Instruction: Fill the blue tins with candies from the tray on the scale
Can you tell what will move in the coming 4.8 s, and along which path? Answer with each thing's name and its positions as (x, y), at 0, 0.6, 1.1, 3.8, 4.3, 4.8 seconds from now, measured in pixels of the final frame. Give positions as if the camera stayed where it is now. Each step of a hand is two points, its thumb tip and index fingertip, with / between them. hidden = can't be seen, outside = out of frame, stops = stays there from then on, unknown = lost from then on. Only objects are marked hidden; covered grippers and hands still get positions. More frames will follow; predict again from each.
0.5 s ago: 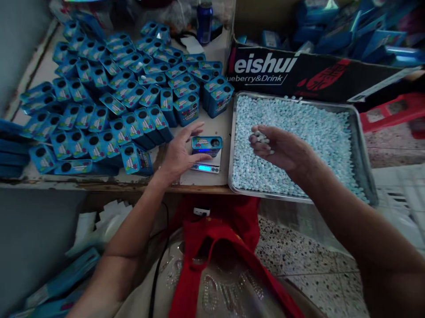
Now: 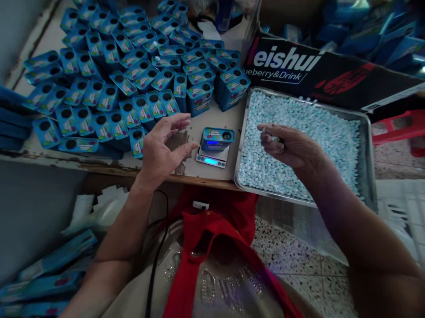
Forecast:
blue candy tin: (218, 139) (218, 139) (228, 141) outside stops
blue candy tin: (139, 142) (139, 142) (139, 142) (139, 142) (139, 142) (258, 123)
left hand: (202, 146)/(191, 116) (200, 141)/(195, 121) (225, 151)/(229, 138) unknown
right hand: (260, 131)/(259, 129) (225, 127)/(233, 128) (239, 113)/(243, 115) (303, 118)/(296, 129) (283, 95)/(278, 112) (333, 70)/(296, 95)

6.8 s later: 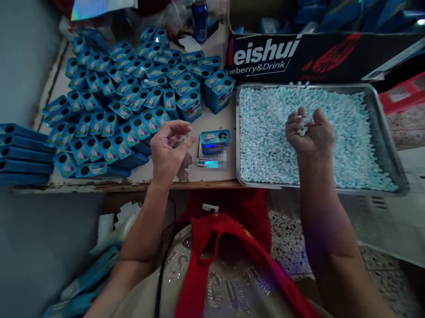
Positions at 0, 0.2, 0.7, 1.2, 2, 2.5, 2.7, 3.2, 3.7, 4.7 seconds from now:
blue candy tin: (214, 140) (214, 140) (215, 140) (219, 137) (209, 119) outside (7, 133) (28, 132) (25, 130) (16, 124)
blue candy tin: (162, 116) (162, 116) (162, 116) (162, 116) (162, 116) (162, 116) (162, 116) (162, 116) (165, 127) (215, 140)
left hand: (201, 136)/(188, 126) (203, 134)/(191, 124) (213, 151)/(203, 126) (214, 141)/(218, 130) (208, 121)/(197, 105) outside (20, 134)/(14, 128) (32, 112)/(15, 124) unknown
right hand: (315, 100)/(305, 117) (307, 107)/(305, 125) (280, 114)/(277, 117) (254, 126)/(253, 124) (269, 139)/(270, 127) unknown

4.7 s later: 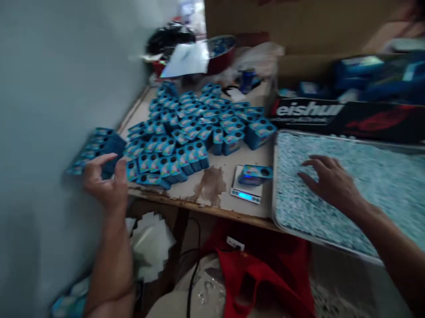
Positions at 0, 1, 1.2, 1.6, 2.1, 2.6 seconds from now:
left hand: (128, 161)/(114, 160) (215, 171)/(216, 159) (237, 175)/(237, 156) (243, 179)/(242, 157) (238, 179)/(233, 156) (234, 175)/(231, 154)

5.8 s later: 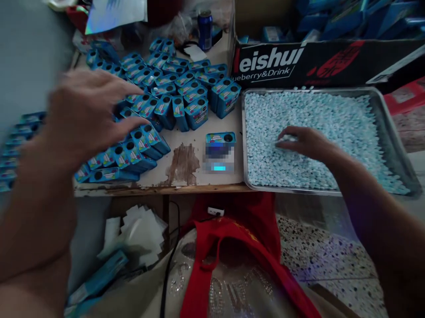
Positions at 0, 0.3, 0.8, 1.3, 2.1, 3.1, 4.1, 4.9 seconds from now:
blue candy tin: (220, 142) (220, 142) (268, 116) (291, 118) (244, 125) (224, 143) stops
right hand: (279, 146)/(280, 142) (286, 142)/(289, 143) (283, 104)/(293, 105) (364, 45)/(332, 89) (300, 132)/(301, 130) (244, 131)/(241, 133) (231, 136)/(229, 135) (288, 138)/(284, 135)

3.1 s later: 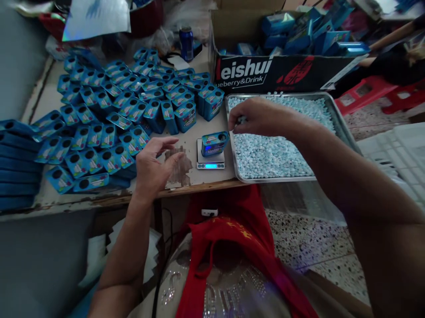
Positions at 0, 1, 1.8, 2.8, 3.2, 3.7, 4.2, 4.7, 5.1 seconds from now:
left hand: (182, 153)/(178, 141) (196, 152)/(194, 137) (203, 141)/(202, 134) (212, 137)/(213, 130) (198, 135)/(198, 132) (192, 144)/(189, 137) (195, 139)/(194, 132) (196, 137)/(195, 130) (206, 151)/(203, 136)
right hand: (231, 130)/(229, 132) (220, 134)/(218, 134) (269, 134)/(265, 132) (256, 143)/(251, 140) (253, 140)/(251, 139) (225, 136)/(216, 139) (257, 155)/(249, 142) (261, 143)/(257, 141) (234, 136)/(230, 135)

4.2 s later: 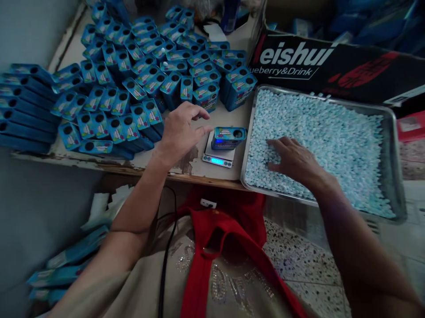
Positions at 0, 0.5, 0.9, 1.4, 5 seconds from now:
left hand: (207, 127)/(208, 120) (208, 127)/(209, 118) (216, 144)/(217, 127) (214, 142)/(215, 123) (64, 118)/(41, 102)
right hand: (270, 163)/(266, 146) (280, 151)/(276, 147) (250, 136)/(247, 134) (244, 134)/(243, 132) unknown

